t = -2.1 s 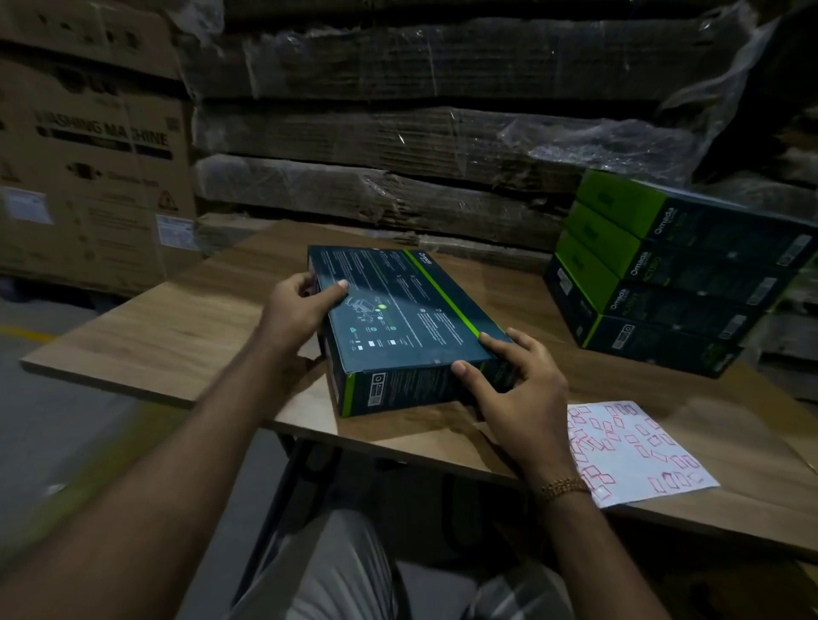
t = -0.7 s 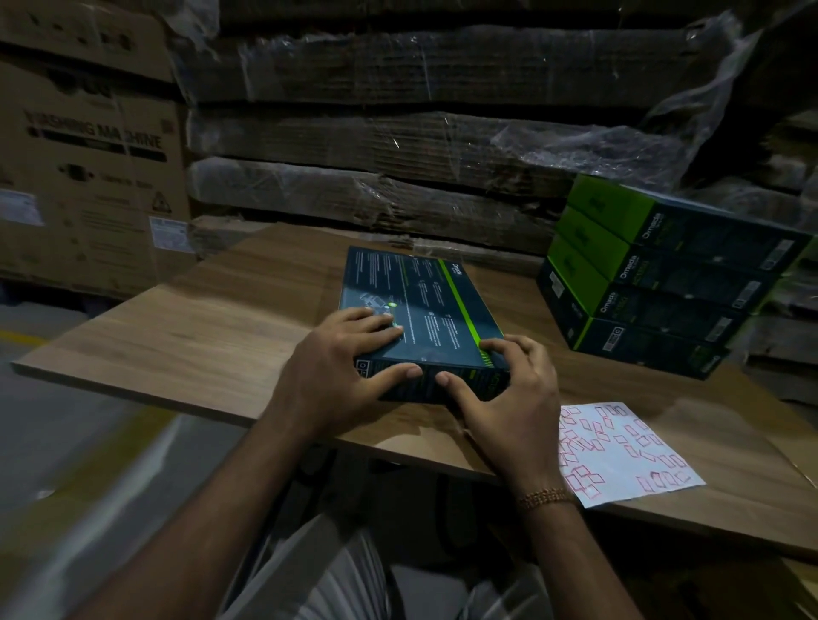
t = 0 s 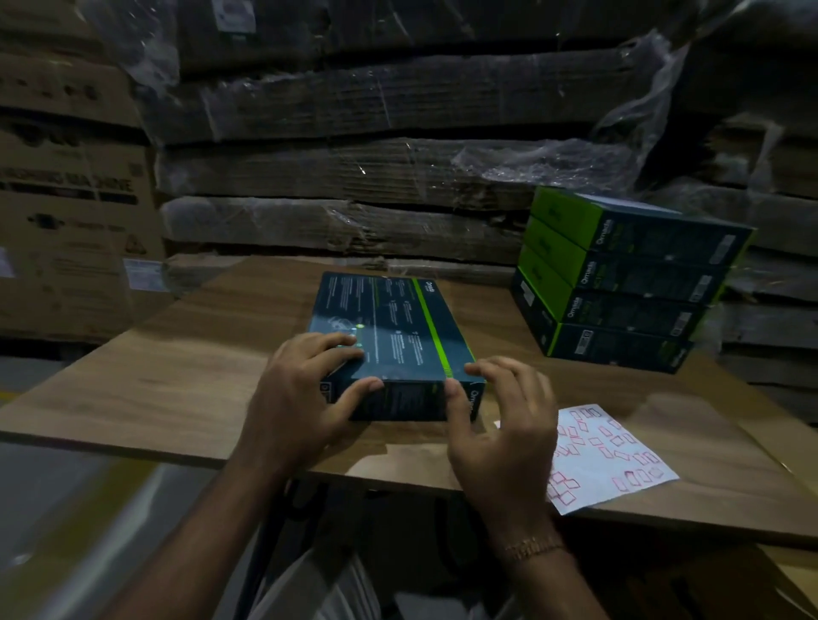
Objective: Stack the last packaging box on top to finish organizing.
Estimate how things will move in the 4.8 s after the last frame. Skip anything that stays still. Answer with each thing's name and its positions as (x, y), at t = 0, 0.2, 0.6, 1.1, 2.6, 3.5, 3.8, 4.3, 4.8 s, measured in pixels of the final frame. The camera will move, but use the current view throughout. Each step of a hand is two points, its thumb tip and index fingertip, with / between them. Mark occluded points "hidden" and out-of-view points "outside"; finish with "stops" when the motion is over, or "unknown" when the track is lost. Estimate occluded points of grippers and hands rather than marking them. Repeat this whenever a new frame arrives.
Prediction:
white sheet of red-outlined labels: (594, 455) (594, 455) (595, 459) (584, 454) (579, 462) stops
left hand: (376, 380)/(360, 351) (377, 380)/(359, 349) (560, 456)/(572, 418) (555, 442)/(560, 384) (553, 451)/(559, 386) (551, 449)/(557, 385) (552, 449)/(557, 387) (553, 451)/(557, 387) (549, 450)/(563, 390)
right hand: (456, 381)/(472, 370) (535, 409)/(540, 402) (622, 457)/(608, 436) (626, 431)/(608, 406) (600, 413)/(586, 411) (588, 411)/(586, 410) (586, 410)/(586, 413) (592, 404)/(589, 409) (604, 401)/(598, 408)

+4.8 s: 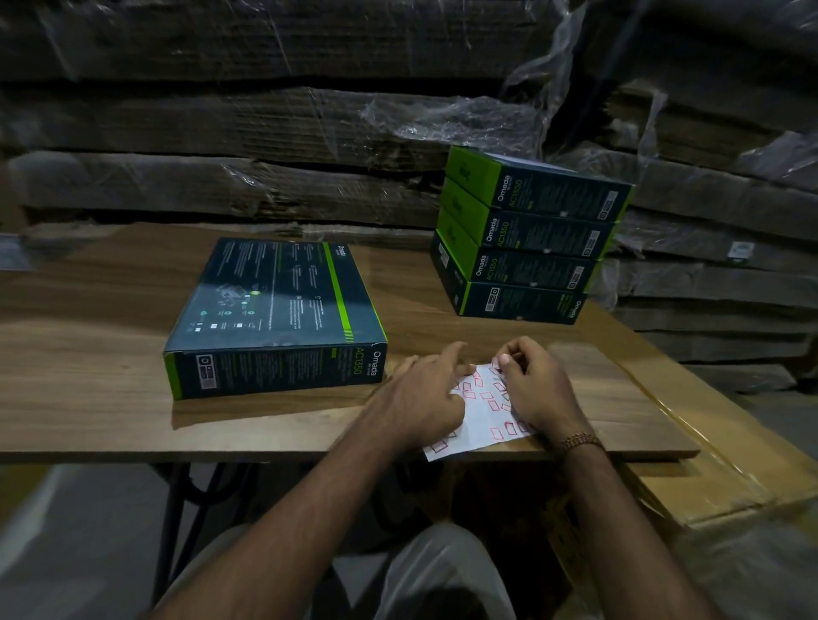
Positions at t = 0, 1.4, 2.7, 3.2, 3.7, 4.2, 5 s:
white sheet of red-outlined labels: (478, 410) (453, 409) stops
small red-outlined label: (500, 360) (281, 358) (274, 348) stops
left hand: (449, 403)/(465, 344) (260, 356)/(264, 332) (267, 354)/(262, 331) stops
right hand: (504, 353)/(499, 359) (295, 353)/(294, 354) (285, 343)/(287, 343) (280, 343)/(285, 336) (303, 356)/(289, 345) (286, 349)/(287, 344) (290, 362)/(281, 334)

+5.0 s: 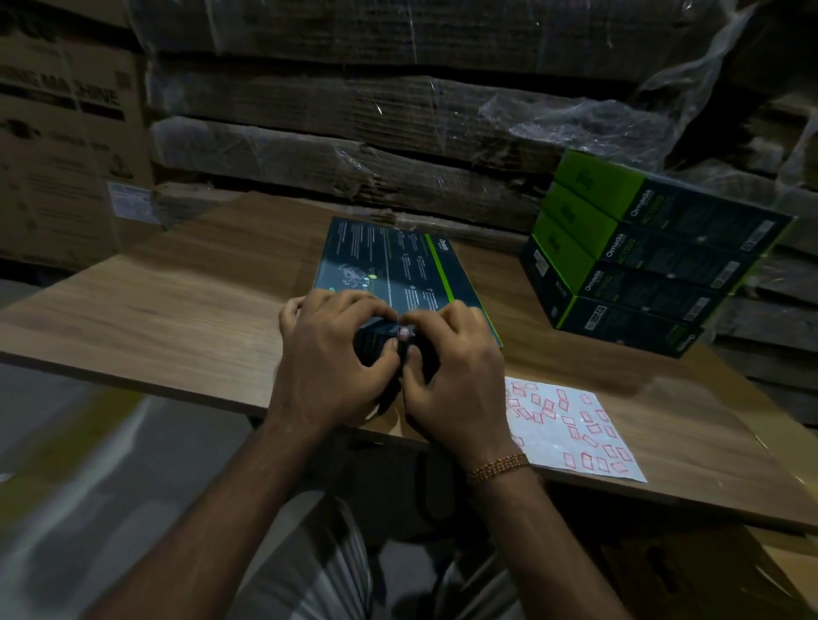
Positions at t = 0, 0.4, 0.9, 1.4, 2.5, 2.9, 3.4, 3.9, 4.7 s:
left hand: (394, 342)/(389, 314) (395, 343)/(390, 316) (395, 342)/(392, 314) (401, 335)/(384, 302) (395, 345)/(383, 298) (400, 338)/(393, 309) (400, 338)/(383, 296) (400, 339)/(380, 292) (386, 316)/(363, 284)
right hand: (413, 350)/(409, 322) (412, 358)/(405, 316) (411, 364)/(408, 318) (416, 358)/(412, 317) (420, 360)/(410, 318) (423, 362)/(412, 323) (425, 368)/(408, 323) (428, 355)/(420, 314) (464, 326)/(489, 309)

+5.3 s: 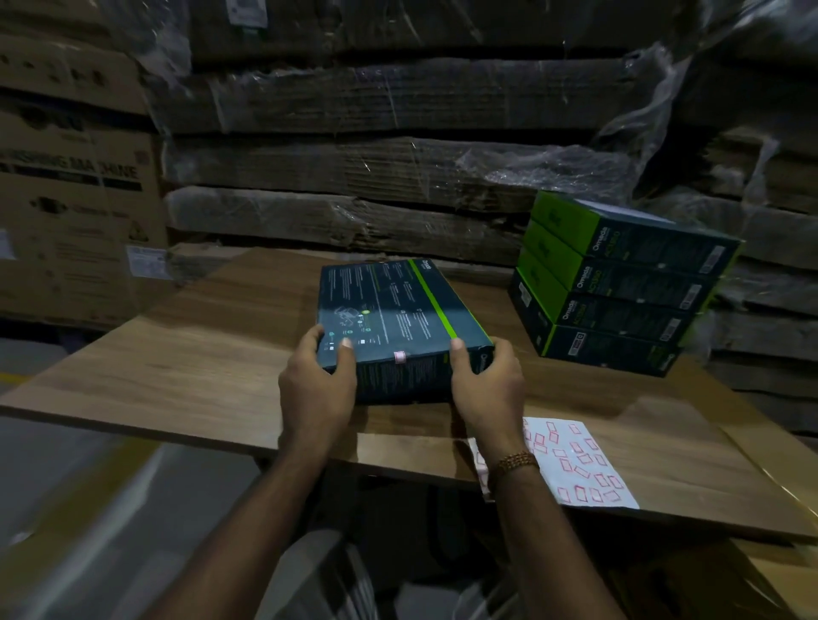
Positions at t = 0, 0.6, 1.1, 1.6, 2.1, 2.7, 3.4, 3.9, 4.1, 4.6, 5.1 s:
dark teal and green Omada box: (396, 327) (417, 304) (390, 314) (376, 315) (385, 326) (473, 198) (675, 121) (662, 173) (659, 180) (661, 192) (666, 194)
small red-outlined label: (399, 357) (409, 346) (404, 351) (399, 356) (414, 374) (498, 252) (688, 169) (677, 209) (676, 215) (679, 225) (681, 226)
left hand: (344, 339)/(321, 321) (352, 283)/(374, 300) (340, 254)/(363, 279) (304, 295)/(320, 307) (339, 318)/(302, 286) (410, 174)/(409, 149) (625, 92)/(580, 92) (635, 146)/(597, 150) (634, 150)/(590, 159) (661, 188)/(596, 157) (664, 217)/(606, 184)
right hand: (458, 336)/(474, 344) (408, 267)/(435, 224) (346, 347)/(357, 245) (419, 360)/(454, 293) (437, 356)/(455, 314) (528, 234)/(560, 188) (720, 153)/(759, 110) (719, 209)/(740, 164) (718, 212)/(735, 170) (714, 230)/(736, 185) (713, 238)/(749, 188)

